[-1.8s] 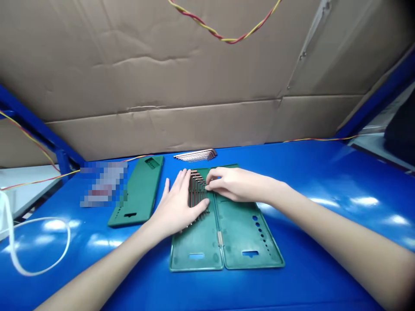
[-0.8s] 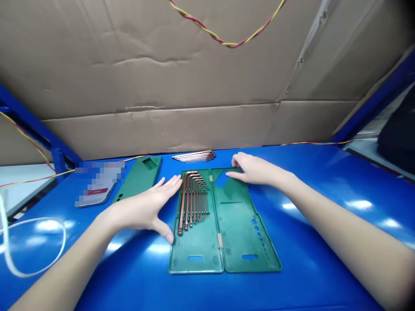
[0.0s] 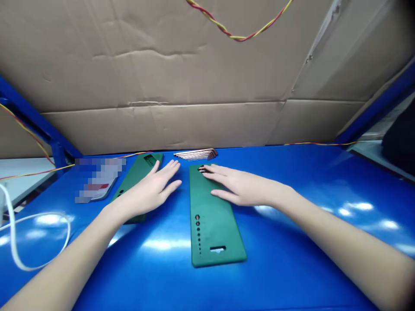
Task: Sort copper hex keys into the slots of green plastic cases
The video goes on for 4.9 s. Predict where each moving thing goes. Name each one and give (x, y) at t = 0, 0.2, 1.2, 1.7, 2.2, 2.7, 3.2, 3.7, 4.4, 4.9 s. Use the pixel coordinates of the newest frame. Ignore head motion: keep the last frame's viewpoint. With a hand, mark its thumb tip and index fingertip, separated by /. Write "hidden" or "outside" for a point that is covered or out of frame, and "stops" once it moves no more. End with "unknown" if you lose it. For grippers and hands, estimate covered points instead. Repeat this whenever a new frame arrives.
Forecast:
green plastic hex key case: (215, 213) (214, 213) (235, 212) (255, 179) (256, 175) (259, 170) stops
green plastic hex key case: (138, 181) (138, 181) (138, 194) (147, 203) (178, 207) (207, 202) (211, 202) (228, 196) (221, 207) (221, 209)
left hand: (183, 183)/(184, 165) (191, 195)/(197, 173) (163, 185)/(152, 166) (171, 196)/(165, 173) (157, 208)/(165, 177) (185, 216)/(188, 173) unknown
right hand: (215, 194)/(204, 175) (209, 233)/(191, 210) (212, 230)/(212, 190) (234, 190)/(233, 164) (238, 182)/(235, 159) (202, 204)/(193, 181) (205, 203)/(187, 193) (231, 166)/(229, 160) (244, 200)/(229, 180) (219, 155)/(214, 154)

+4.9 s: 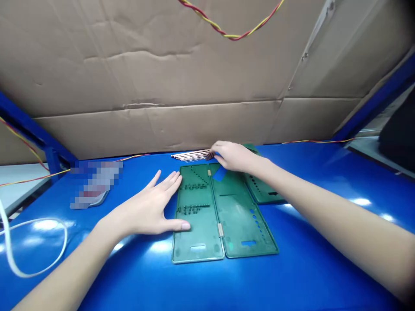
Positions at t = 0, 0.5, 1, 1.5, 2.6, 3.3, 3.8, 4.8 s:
largest copper hex key: hidden hidden (192, 152) (194, 137) (181, 189) (181, 195) (183, 195) (183, 198)
left hand: (187, 226)/(185, 176) (183, 227)/(184, 177) (182, 228)/(184, 178) (180, 231)/(181, 176) (183, 221)/(183, 173) (184, 217)/(184, 175) (185, 222)/(185, 177) (185, 224)/(184, 175)
right hand: (217, 156)/(211, 155) (204, 151)/(201, 152) (203, 152)/(204, 152) (203, 134)/(203, 132) (189, 167)/(184, 168) (192, 171)/(185, 170) (192, 167)/(184, 165) (199, 142)/(201, 141)

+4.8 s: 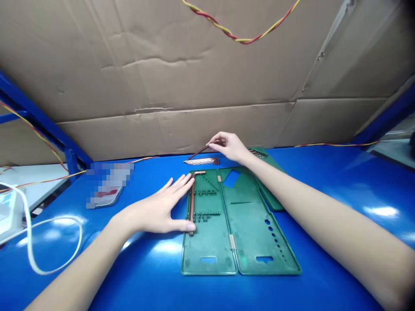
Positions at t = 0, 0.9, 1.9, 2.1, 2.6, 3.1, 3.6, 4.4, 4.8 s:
large copper hex key: (200, 151) (197, 197) (196, 200) stops
medium-large copper hex key: hidden hidden hidden hidden hidden hidden hidden (200, 149) (206, 190)
left hand: (194, 228)/(193, 179) (198, 220)/(196, 176) (196, 224)/(195, 180) (198, 221)/(197, 180) (200, 222)/(198, 180) (202, 223)/(199, 182) (199, 224)/(198, 181) stops
right hand: (208, 145)/(210, 144) (196, 182)/(193, 178) (204, 177)/(197, 174) (204, 177)/(197, 175) (204, 176)/(198, 175) (205, 176)/(198, 177) (211, 156)/(209, 154) (207, 146)/(211, 144) (210, 172)/(206, 169)

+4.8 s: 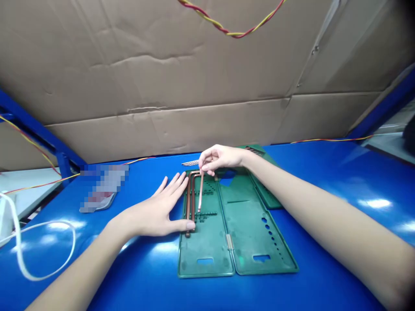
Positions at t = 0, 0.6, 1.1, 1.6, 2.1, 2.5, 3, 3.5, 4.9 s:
medium-large copper hex key: (201, 191) (197, 202) stops
medium copper hex key: hidden hidden hidden hidden hidden (197, 160) (196, 158) (200, 165) (201, 201)
left hand: (194, 225)/(190, 178) (197, 218)/(192, 177) (198, 218)/(197, 180) (202, 216)/(199, 182) (198, 218)/(197, 181) (198, 219)/(197, 181) (197, 218)/(196, 182) (196, 221)/(192, 180) (201, 220)/(196, 178)
right hand: (205, 172)/(201, 169) (198, 182)/(195, 178) (203, 178)/(197, 177) (204, 180)/(197, 180) (209, 155)/(205, 154) (209, 160)/(208, 161) (208, 156)/(208, 156) (208, 156)/(208, 153) (206, 178)/(200, 176)

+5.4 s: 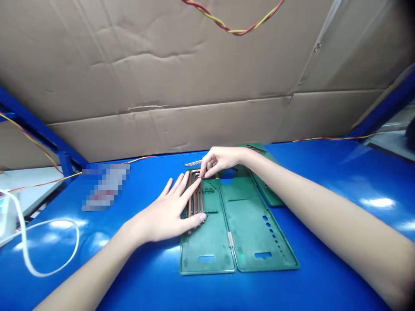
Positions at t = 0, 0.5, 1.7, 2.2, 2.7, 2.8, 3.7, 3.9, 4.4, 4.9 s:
thin copper hex key: hidden hidden hidden (197, 161) (205, 154) (211, 170) (204, 197) (203, 200) stops
right hand: (207, 180)/(201, 178) (206, 181)/(201, 179) (207, 161)/(207, 159) (207, 159)/(208, 157) (212, 141)/(214, 138) (212, 153)/(210, 150) (209, 179)/(205, 180) (208, 179)/(204, 180) (212, 182)/(203, 185) (214, 183)/(204, 188)

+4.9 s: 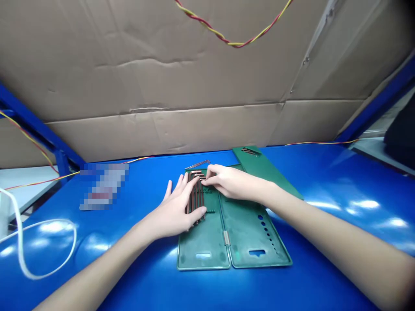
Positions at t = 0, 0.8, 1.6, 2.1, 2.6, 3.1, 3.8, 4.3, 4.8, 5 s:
small thin copper hex key: hidden (199, 165) (210, 183) (205, 197) (206, 196) (205, 198) (205, 199) stops
left hand: (206, 207)/(200, 177) (209, 213)/(204, 183) (202, 209)/(196, 177) (202, 204)/(199, 175) (209, 208)/(199, 175) (211, 209)/(199, 174) (210, 206)/(201, 177) (209, 207)/(204, 178) (211, 215)/(205, 182) (210, 216)/(205, 181)
right hand: (212, 183)/(203, 187) (207, 162)/(207, 162) (209, 167)/(209, 162) (205, 178)/(206, 175) (203, 180)/(205, 179) (209, 178)/(206, 180) (212, 182)/(205, 187) (213, 183)/(205, 188) (210, 161)/(206, 158) (208, 162)/(207, 162)

